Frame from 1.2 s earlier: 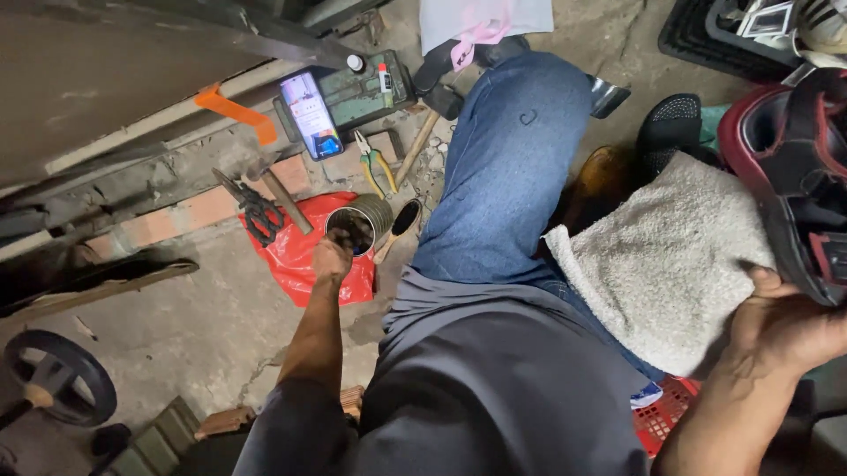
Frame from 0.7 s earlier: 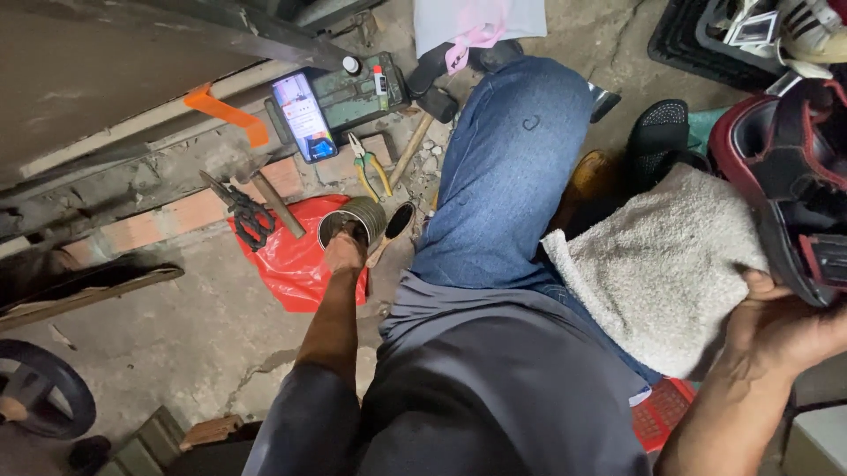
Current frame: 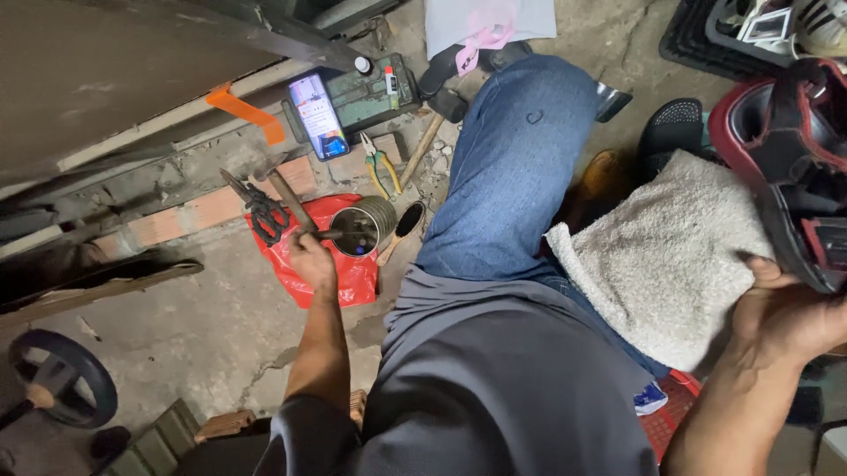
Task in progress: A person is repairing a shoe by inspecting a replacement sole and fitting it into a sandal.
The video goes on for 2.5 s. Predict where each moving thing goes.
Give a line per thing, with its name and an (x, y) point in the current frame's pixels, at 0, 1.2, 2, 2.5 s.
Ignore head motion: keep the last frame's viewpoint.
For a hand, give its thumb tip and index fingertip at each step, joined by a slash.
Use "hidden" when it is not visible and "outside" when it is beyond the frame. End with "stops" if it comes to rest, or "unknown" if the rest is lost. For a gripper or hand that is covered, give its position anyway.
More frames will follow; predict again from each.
black and red sandal: (789, 165) (815, 182) (805, 206) (740, 281)
wooden-handled screwdriver: (328, 234) (500, 162) (488, 161) (580, 226)
left hand: (302, 236)/(308, 228) (488, 191)/(480, 160) (480, 183)/(482, 157) (569, 243)/(584, 213)
right hand: outside/(840, 226) outside outside (803, 359)/(787, 305)

